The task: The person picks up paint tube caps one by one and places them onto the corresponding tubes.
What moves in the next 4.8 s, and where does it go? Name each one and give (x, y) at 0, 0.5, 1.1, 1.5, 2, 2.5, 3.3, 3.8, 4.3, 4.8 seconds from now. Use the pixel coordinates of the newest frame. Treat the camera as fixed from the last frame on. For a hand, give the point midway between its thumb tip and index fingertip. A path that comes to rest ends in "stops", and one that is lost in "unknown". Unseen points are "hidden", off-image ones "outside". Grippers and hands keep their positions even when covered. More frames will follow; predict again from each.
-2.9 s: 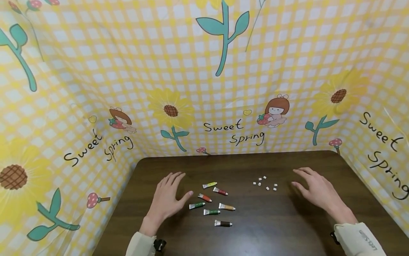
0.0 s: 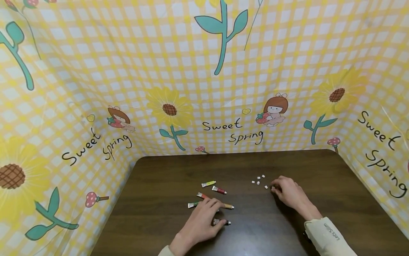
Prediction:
dark brown paint tube: (222, 223) (222, 223) (223, 222) (223, 223) (224, 223) (223, 222) (224, 222) (223, 216) (223, 212) (223, 210)
left hand: (219, 212) (220, 217) (219, 220) (220, 222) (221, 222) (220, 222) (220, 222) (220, 216) (220, 211) (220, 209)

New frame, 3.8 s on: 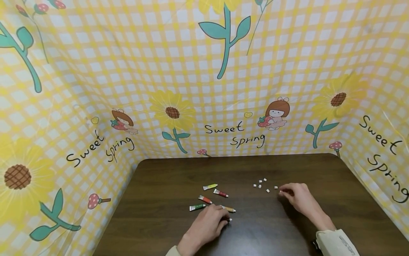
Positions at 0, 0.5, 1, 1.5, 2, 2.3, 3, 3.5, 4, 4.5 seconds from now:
dark brown paint tube: (225, 219) (225, 214) (225, 212) (225, 209) (225, 206) (227, 206) (229, 205) (230, 205) (233, 205) (235, 206)
small white cap: (279, 191) (278, 193) (275, 194) (271, 196) (266, 198) (262, 198) (258, 200) (254, 202) (251, 203) (249, 205)
left hand: (222, 219) (222, 214) (222, 211) (222, 208) (222, 205) (223, 205) (225, 205) (227, 204) (229, 204) (231, 204)
right hand: (271, 190) (269, 191) (266, 193) (262, 194) (256, 196) (253, 198) (248, 200) (245, 201) (243, 203) (240, 204)

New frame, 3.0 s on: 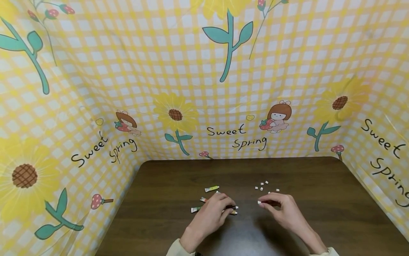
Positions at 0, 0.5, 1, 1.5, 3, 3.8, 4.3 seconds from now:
dark brown paint tube: (231, 207) (232, 207) (235, 207) (236, 208) stops
small white cap: (259, 202) (256, 204) (253, 205) (251, 206) (247, 210) stops
left hand: (227, 206) (229, 206) (231, 205) (233, 206) (235, 209) stops
right hand: (250, 202) (247, 203) (245, 205) (242, 205) (239, 210) stops

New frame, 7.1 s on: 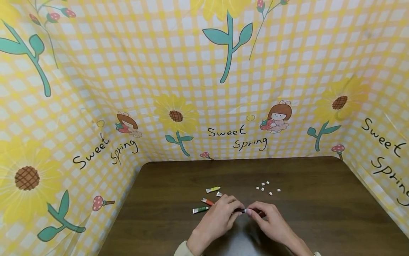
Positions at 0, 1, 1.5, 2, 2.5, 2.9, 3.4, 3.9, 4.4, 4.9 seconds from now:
dark brown paint tube: (239, 210) (239, 210) (241, 211) (243, 212) (245, 212) (247, 212) (249, 214) (252, 216) (252, 218) (254, 220)
small white cap: (247, 210) (247, 211) (248, 211) (251, 212) (253, 213) (254, 212) (256, 214) (259, 216) (259, 219) (260, 220)
left hand: (236, 209) (236, 209) (238, 210) (240, 211) (242, 211) (243, 212) (245, 213) (248, 215) (248, 217) (248, 219)
right hand: (239, 210) (240, 211) (240, 212) (242, 212) (244, 212) (250, 209) (255, 204) (260, 200) (263, 196) (266, 193)

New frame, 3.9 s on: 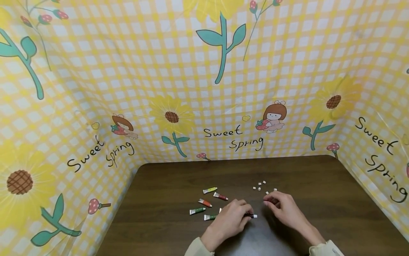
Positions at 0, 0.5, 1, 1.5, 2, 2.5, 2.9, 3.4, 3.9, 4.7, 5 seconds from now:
ochre paint tube: (221, 210) (221, 210) (221, 210) (221, 210) (221, 210) (221, 210) (221, 210) (221, 210) (225, 211) (232, 212) (232, 212)
small white cap: (275, 189) (275, 189) (275, 189) (275, 189) (275, 189) (275, 189) (275, 189) (275, 189) (274, 190) (274, 195) (275, 198)
left hand: (244, 215) (244, 217) (244, 218) (245, 220) (245, 222) (247, 222) (247, 222) (242, 217) (235, 211) (226, 210) (225, 210)
right hand: (256, 200) (259, 196) (262, 193) (265, 191) (266, 189) (266, 188) (265, 188) (265, 189) (265, 191) (265, 196) (266, 197)

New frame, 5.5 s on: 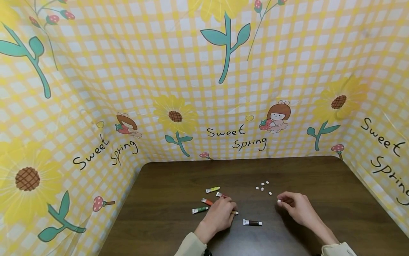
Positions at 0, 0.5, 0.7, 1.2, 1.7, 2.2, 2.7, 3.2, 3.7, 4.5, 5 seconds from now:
ochre paint tube: (235, 212) (234, 212) (234, 212) (235, 211) (236, 210) (237, 208) (236, 208) (235, 205) (236, 203) (237, 205) (239, 206)
small white cap: (279, 201) (280, 203) (280, 203) (279, 203) (274, 204) (268, 203) (262, 202) (259, 200) (256, 201) (250, 204) (248, 205)
left hand: (227, 211) (227, 212) (227, 211) (229, 210) (230, 210) (231, 208) (230, 208) (229, 205) (230, 203) (232, 204) (233, 205)
right hand: (269, 200) (270, 201) (270, 201) (269, 202) (264, 202) (259, 202) (253, 201) (250, 200) (247, 200) (241, 203) (240, 204)

